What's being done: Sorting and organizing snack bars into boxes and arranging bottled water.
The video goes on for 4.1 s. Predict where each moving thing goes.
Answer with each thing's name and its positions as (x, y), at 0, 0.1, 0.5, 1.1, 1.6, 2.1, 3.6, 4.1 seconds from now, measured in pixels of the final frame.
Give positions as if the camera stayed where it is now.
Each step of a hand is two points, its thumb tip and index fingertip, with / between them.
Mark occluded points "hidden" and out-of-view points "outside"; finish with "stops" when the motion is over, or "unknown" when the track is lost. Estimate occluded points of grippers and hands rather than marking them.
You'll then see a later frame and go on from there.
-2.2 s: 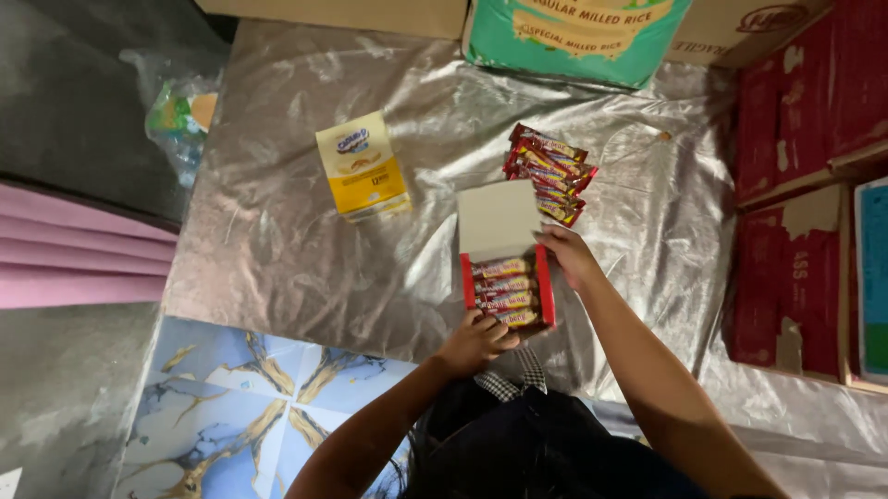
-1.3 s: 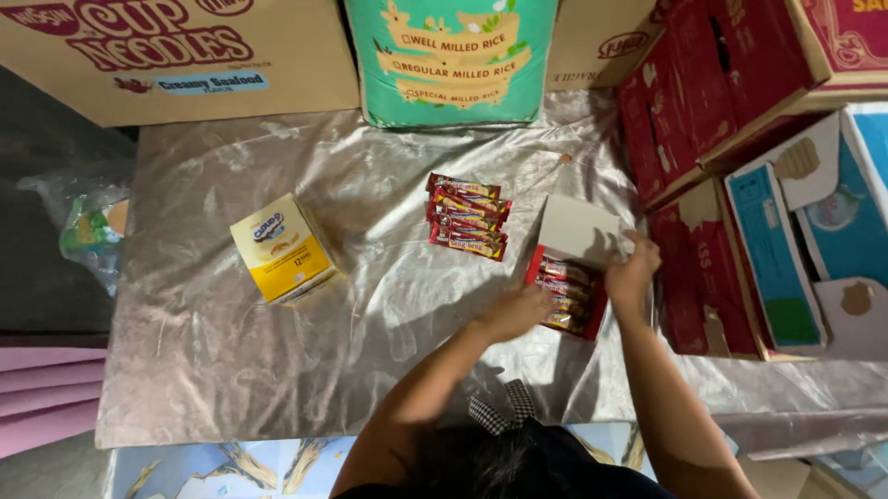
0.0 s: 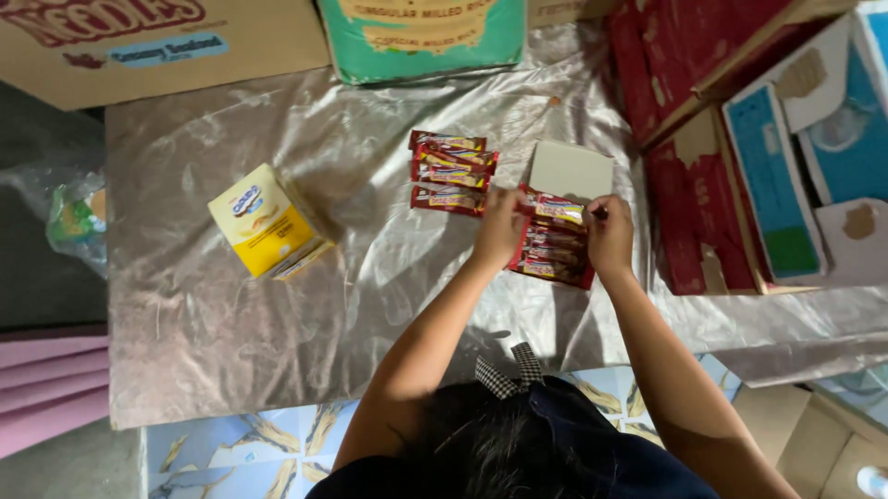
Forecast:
red Beng-Beng snack bar: (448, 200) (448, 200) (448, 200) (448, 200) (441, 206) (444, 216) (562, 231) (553, 229)
left hand: (520, 217)/(524, 198) (535, 228)/(541, 214) (534, 240)/(543, 217) (527, 232)/(538, 203) (412, 196)/(398, 178) (421, 208)/(411, 200) (559, 270)/(545, 224) (552, 294)/(548, 240)
right hand: (587, 213)/(593, 207) (599, 223)/(602, 216) (578, 218)/(584, 207) (564, 241)/(560, 211) (482, 207)/(486, 182) (468, 213)/(477, 203) (583, 236)/(590, 226) (567, 252)/(564, 235)

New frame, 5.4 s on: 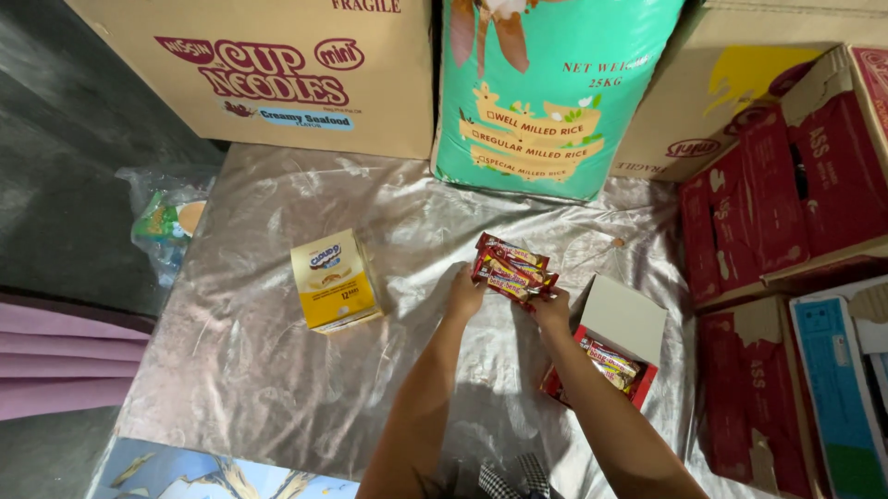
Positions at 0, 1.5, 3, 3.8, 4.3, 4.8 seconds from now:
red Beng-Beng snack bar: (506, 286) (650, 400) (629, 381) hidden hidden hidden
red Beng-Beng snack bar: (526, 271) (526, 271) (526, 271) (521, 274) (527, 278) (593, 317)
left hand: (488, 279)/(474, 265) (621, 401)/(626, 363) (598, 390)/(605, 359) (495, 261)/(478, 241) (508, 271)/(501, 257) (555, 298)/(551, 287)
right hand: (530, 295)/(547, 286) (671, 398)/(673, 393) (628, 372)/(635, 353) (546, 290)/(559, 278) (553, 289)/(562, 282) (628, 329)/(629, 318)

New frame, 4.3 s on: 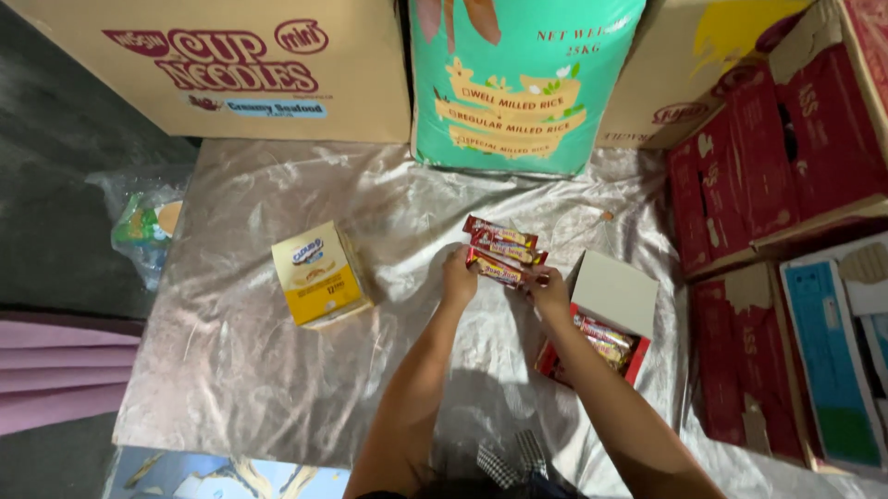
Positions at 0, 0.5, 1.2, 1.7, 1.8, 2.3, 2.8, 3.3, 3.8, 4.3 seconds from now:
red Beng-Beng snack box: (602, 335) (602, 335) (602, 335) (602, 335) (602, 335) (574, 335) (506, 358) (504, 370) (425, 325) (409, 320)
red Beng-Beng snack bar: (497, 269) (562, 307) (617, 379) (602, 377) (601, 380) (497, 419) (497, 419) (497, 419) (497, 419) hidden
red Beng-Beng snack bar: (509, 251) (509, 251) (509, 251) (509, 251) (509, 251) (509, 251) (509, 251) (509, 251) (509, 251) (450, 245)
red Beng-Beng snack bar: (501, 234) (501, 234) (501, 234) (501, 234) (501, 234) (501, 234) (501, 234) (501, 234) (501, 234) (467, 215)
left hand: (480, 262)/(471, 248) (527, 287)/(522, 276) (583, 366)/(592, 343) (563, 373)/(578, 357) (563, 370)/(578, 357) (546, 388)/(556, 383) (480, 421)/(491, 414) (479, 442)/(492, 432) (424, 392)/(430, 379) (441, 314)/(444, 291)
right hand: (527, 277)/(535, 269) (600, 313)/(601, 302) (629, 375)/(630, 366) (607, 380)/(605, 366) (606, 378)/(611, 361) (598, 371)/(605, 336) (557, 330)/(563, 319) (537, 333)/(540, 332) (457, 272)/(463, 278) (456, 250)/(461, 224)

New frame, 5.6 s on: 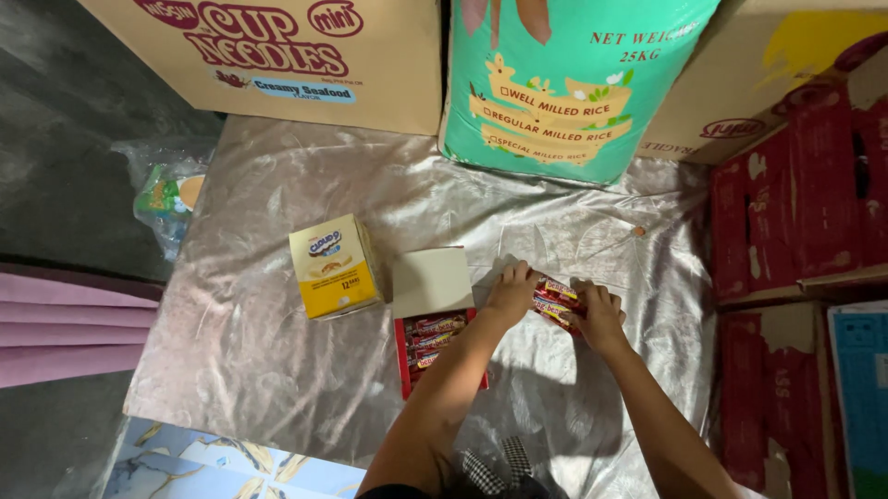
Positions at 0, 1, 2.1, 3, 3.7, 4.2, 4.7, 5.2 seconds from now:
red Beng-Beng snack bar: (555, 312) (555, 335) (453, 337) (451, 339) (448, 338) (446, 335) (443, 337) (472, 321)
red Beng-Beng snack bar: (558, 291) (561, 307) (461, 297) (441, 300) (441, 308) stops
left hand: (532, 302)/(538, 270) (545, 312)/(546, 296) (425, 335)/(420, 309) (436, 353)/(443, 332) (422, 352)/(420, 324) (433, 347)/(427, 314) (419, 342)/(419, 316) (472, 342)/(459, 306)
right hand: (564, 317)/(576, 285) (566, 336)/(571, 308) (476, 306)/(471, 291) (457, 306)/(456, 288) (468, 344)/(462, 319) (466, 338)/(454, 317) (465, 339)/(443, 319) (483, 326)/(481, 294)

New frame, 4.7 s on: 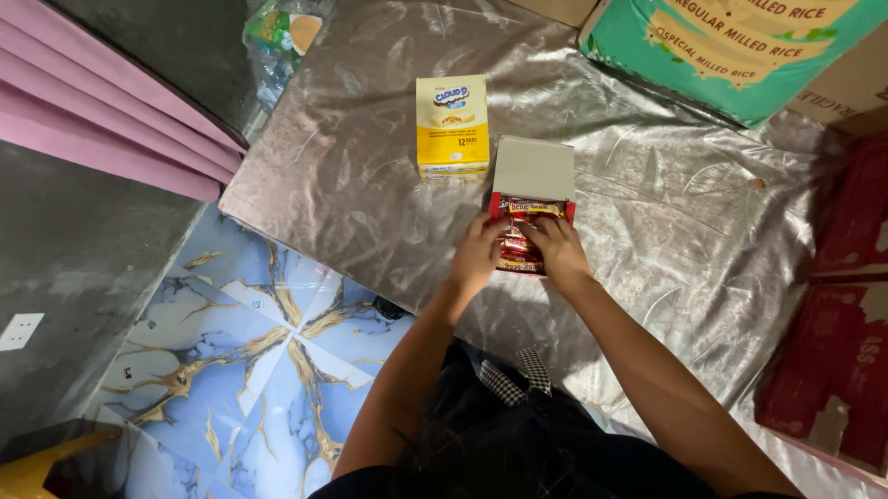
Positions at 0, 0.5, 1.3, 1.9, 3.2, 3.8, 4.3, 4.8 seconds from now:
red Beng-Beng snack bar: (516, 244) (545, 239) (535, 239) (528, 240) hidden hidden hidden hidden
left hand: (494, 241)/(502, 216) (541, 257)/(540, 219) (548, 251)/(558, 216) (498, 190)/(497, 183) (505, 250)/(503, 236) (501, 254)/(510, 238) (516, 279)/(519, 244) (492, 233)/(481, 210)
right hand: (540, 250)/(524, 225) (560, 243)/(571, 211) (558, 248)/(571, 219) (592, 183)/(580, 183) (573, 260)/(574, 240) (572, 264)/(570, 247) (565, 280)/(558, 256) (559, 246)/(567, 226)

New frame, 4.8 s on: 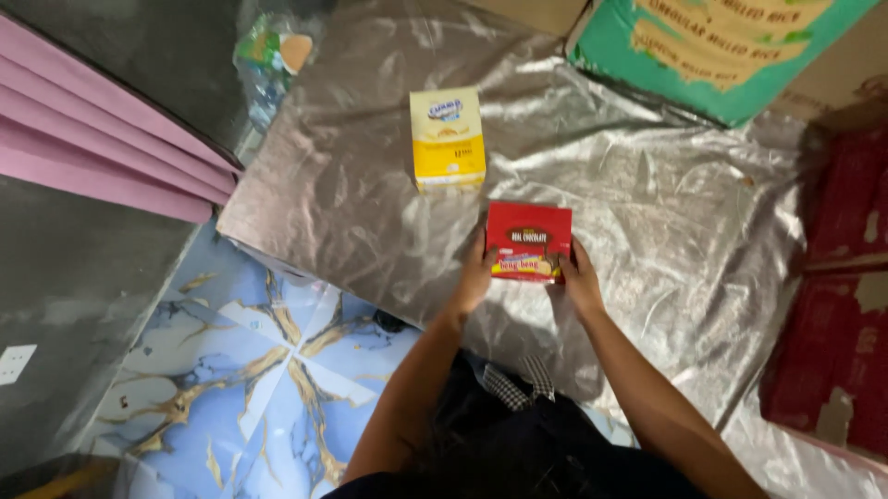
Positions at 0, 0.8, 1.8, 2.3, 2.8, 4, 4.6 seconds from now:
red Beng-Beng snack box: (527, 241) (455, 134) (447, 134) (451, 136) (448, 153) (307, 213) (306, 216)
yellow Cloud 9 box: (448, 139) hidden (447, 180) (450, 182) (439, 104) (323, 170) (333, 175)
left hand: (494, 244)/(481, 222) (423, 145)/(409, 126) (422, 134)/(427, 133) (420, 132)/(431, 135) (422, 148)/(436, 145) (283, 201)/(305, 202) (313, 146)/(294, 110)
right hand: (561, 254)/(567, 234) (500, 137)/(500, 117) (491, 134)/(482, 136) (490, 122)/(478, 129) (494, 137)/(470, 144) (354, 216)/(337, 215) (407, 231)/(416, 212)

